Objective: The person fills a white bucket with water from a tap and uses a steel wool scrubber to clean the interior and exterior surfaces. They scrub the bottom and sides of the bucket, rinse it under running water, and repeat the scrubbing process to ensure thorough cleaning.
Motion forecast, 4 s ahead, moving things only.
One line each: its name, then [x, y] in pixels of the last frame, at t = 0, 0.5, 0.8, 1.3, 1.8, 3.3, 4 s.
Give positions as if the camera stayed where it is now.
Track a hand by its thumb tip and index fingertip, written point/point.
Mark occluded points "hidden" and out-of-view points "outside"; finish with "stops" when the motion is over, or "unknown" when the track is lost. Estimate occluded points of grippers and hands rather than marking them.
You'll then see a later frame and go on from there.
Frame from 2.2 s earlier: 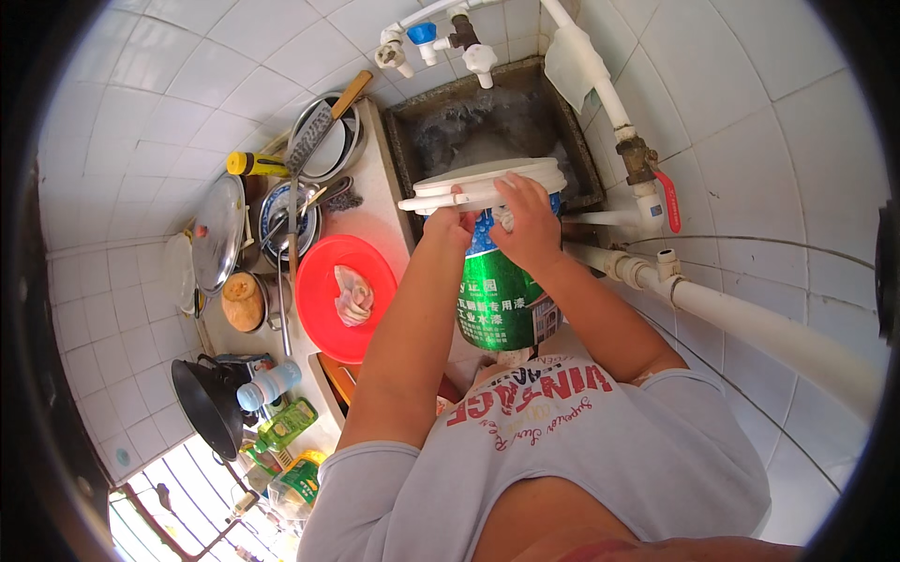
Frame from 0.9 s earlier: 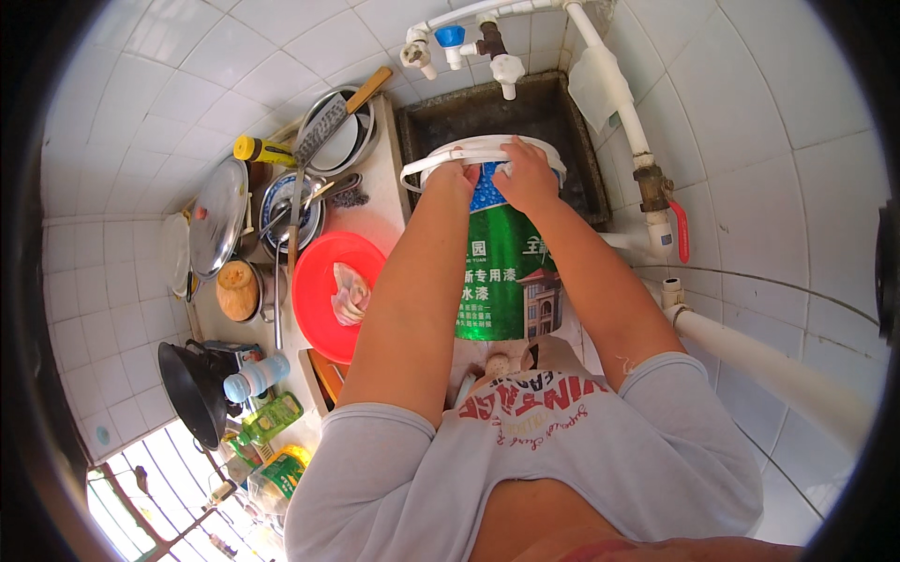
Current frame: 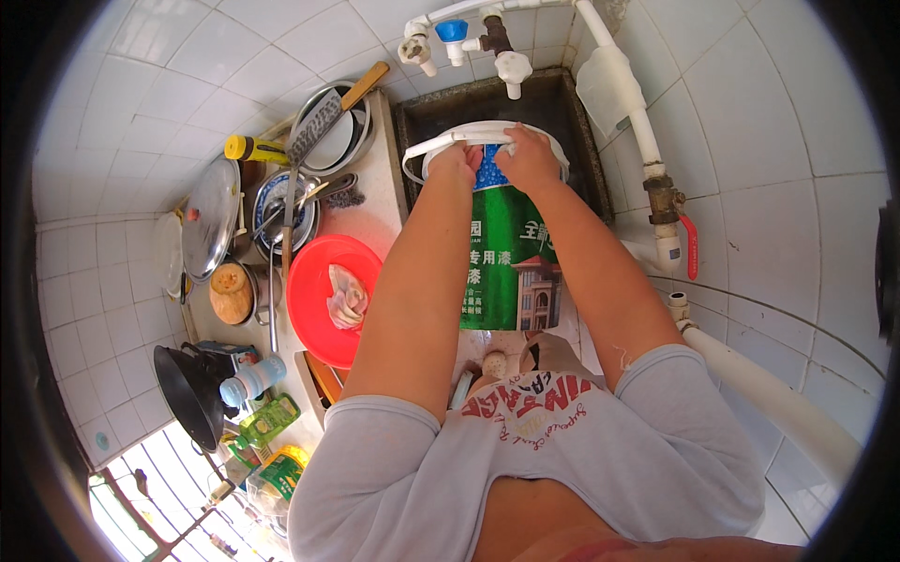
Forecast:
white bucket with green label: [499, 229] [500, 236] [506, 266] [515, 265] [509, 269] [489, 174] [492, 181]
small white rag: [506, 150] [509, 164] [534, 213] [577, 303] [553, 358] [559, 229] [525, 66]
left hand: [460, 138]/[463, 138] [460, 149]/[464, 147] [470, 186]/[475, 184] [401, 289]/[459, 287] [370, 314]/[446, 284] [436, 196]/[456, 197] [446, 215]/[453, 219]
right hand: [502, 153]/[507, 131] [505, 166]/[511, 141] [531, 213]/[533, 183] [585, 301]/[580, 283] [553, 362]/[547, 333] [537, 223]/[550, 222] [513, 79]/[547, 77]

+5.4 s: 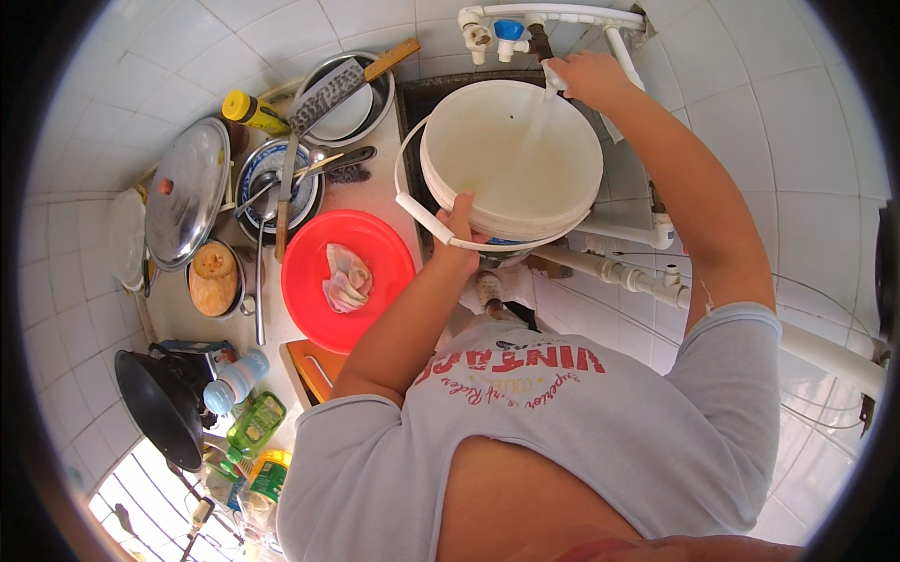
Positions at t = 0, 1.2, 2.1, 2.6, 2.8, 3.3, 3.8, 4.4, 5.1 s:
white bucket with green label: [510, 169] [538, 203] [520, 244] [510, 225] [507, 214] [508, 206] [512, 233] [524, 194] [519, 172]
left hand: [466, 192]/[471, 195] [477, 226]/[479, 223] [479, 197]/[480, 193] [459, 152]/[466, 142] [459, 146]/[467, 135] [451, 142]/[472, 130] [438, 176]/[479, 177] [480, 180]/[495, 175] [447, 216]/[470, 209]
right hand: [569, 87]/[557, 67] [567, 307]/[578, 271] [561, 223]/[564, 185] [542, 156]/[533, 132] [538, 142]/[525, 120] [540, 132]/[525, 111] [551, 165]/[544, 150] [585, 196]/[583, 171] [557, 236]/[555, 227]

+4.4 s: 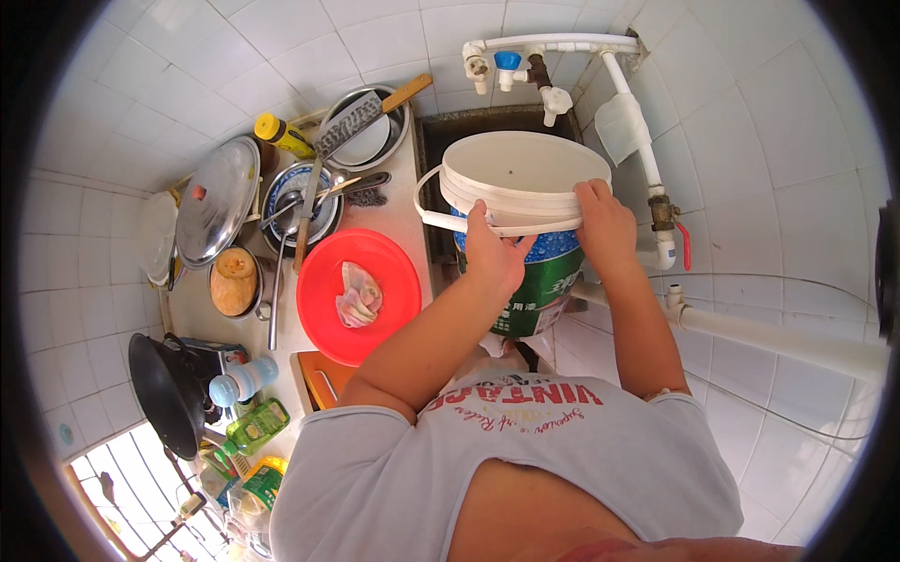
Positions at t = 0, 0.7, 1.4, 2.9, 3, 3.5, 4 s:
white bucket with green label: [525, 218] [523, 199] [518, 197] [520, 192] [519, 195] [515, 190] [523, 187]
small white rag: hidden hidden hidden [412, 169] [372, 184] [413, 221] [459, 203]
round steel wool ball: [366, 197] [366, 197] [366, 197] [366, 197] [366, 197] [378, 198] [434, 169]
left hand: [480, 203]/[498, 201] [454, 240]/[477, 235] [500, 215]/[455, 214] [502, 225]/[452, 198] [504, 225]/[457, 198] [511, 223]/[500, 211] [502, 221]/[464, 200]
right hand: [586, 220]/[582, 195] [559, 261]/[556, 251] [565, 266]/[566, 225] [408, 167]/[412, 147] [369, 189]/[371, 170] [392, 216]/[389, 213] [449, 179]/[453, 185]

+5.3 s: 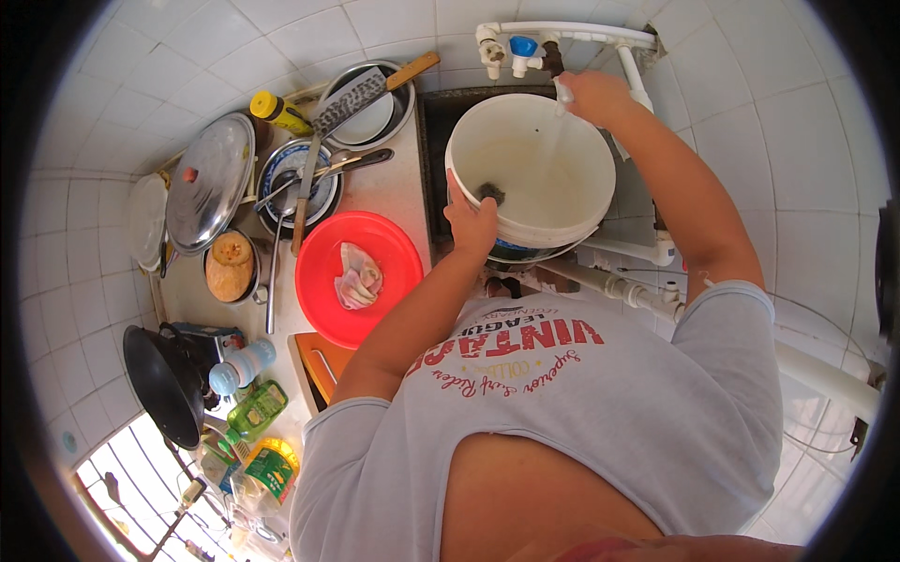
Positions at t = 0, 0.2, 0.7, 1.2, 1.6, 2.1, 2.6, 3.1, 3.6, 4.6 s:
left hand: [487, 202]/[447, 173] [488, 202]/[448, 170] [491, 199]/[447, 171] [494, 201]/[482, 198] [495, 201]/[484, 194] [494, 199]/[483, 194] [492, 199]/[486, 196] [491, 202]/[487, 199] [489, 200]/[484, 199] [489, 217]/[472, 213]
right hand: [572, 103]/[567, 88] [577, 97]/[561, 90] [575, 96]/[567, 84] [578, 106]/[563, 87] [562, 99]/[573, 82] [583, 100]/[567, 85] [576, 95]/[564, 98] [573, 91]/[558, 95] [573, 92]/[558, 95] [552, 66]/[548, 97]

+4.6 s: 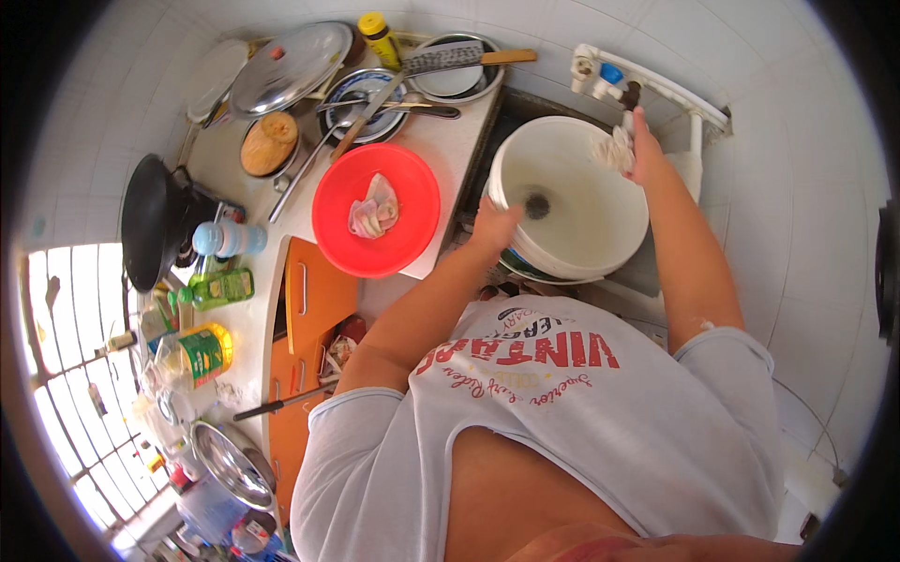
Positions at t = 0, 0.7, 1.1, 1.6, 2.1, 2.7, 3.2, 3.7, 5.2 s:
white bucket with green label: [567, 200] [571, 235] [523, 254] [297, 384] [229, 502] [210, 528] [202, 491] [203, 489] [207, 478]
small white rag: [613, 150] [649, 195] [666, 134] [259, 126] [130, 433] [134, 482] [156, 454] [169, 456] [245, 427]
left hand: [519, 208]/[506, 201] [515, 275]/[494, 258] [413, 347]/[407, 303] [268, 478]/[259, 425] [237, 551]/[225, 527] outside/[214, 553] [212, 519]/[211, 507] [207, 516]/[209, 501] [243, 494]/[241, 490]
right hand: [632, 108]/[617, 135] [637, 166]/[646, 165] [632, 85]/[642, 74] [226, 55]/[231, 31] [105, 378]/[97, 369] [124, 466]/[118, 457] [148, 437]/[144, 430] [159, 434]/[157, 425] [244, 416]/[249, 405]

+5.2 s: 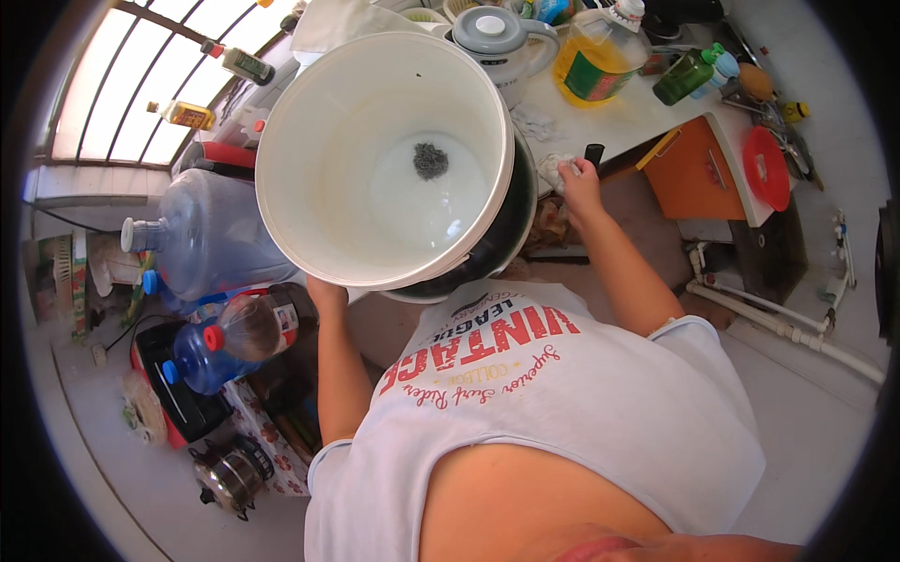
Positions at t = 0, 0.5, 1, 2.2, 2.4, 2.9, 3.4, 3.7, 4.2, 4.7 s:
small white rag: [555, 170] [538, 145] [548, 146] [548, 146] [548, 146] [548, 146] hidden hidden hidden hidden
gray mesh scouring cloth: hidden [340, 298] [298, 293] [630, 110] [687, 177] [693, 115] [689, 78] stops
left hand: [332, 258]/[326, 250] [328, 291]/[330, 291] [296, 300]/[296, 298] [336, 209]/[332, 205] [334, 210]/[329, 207] [661, 117]/[664, 130] [670, 65]/[672, 65] stops
right hand: [561, 160]/[568, 157] [544, 139]/[546, 137] [553, 126]/[554, 117] [638, 106]/[632, 87] [696, 169]/[692, 159] [682, 119]/[696, 106] [719, 74]/[714, 48] [707, 67]/[698, 42] [706, 72]/[695, 46] [709, 76]/[694, 48]

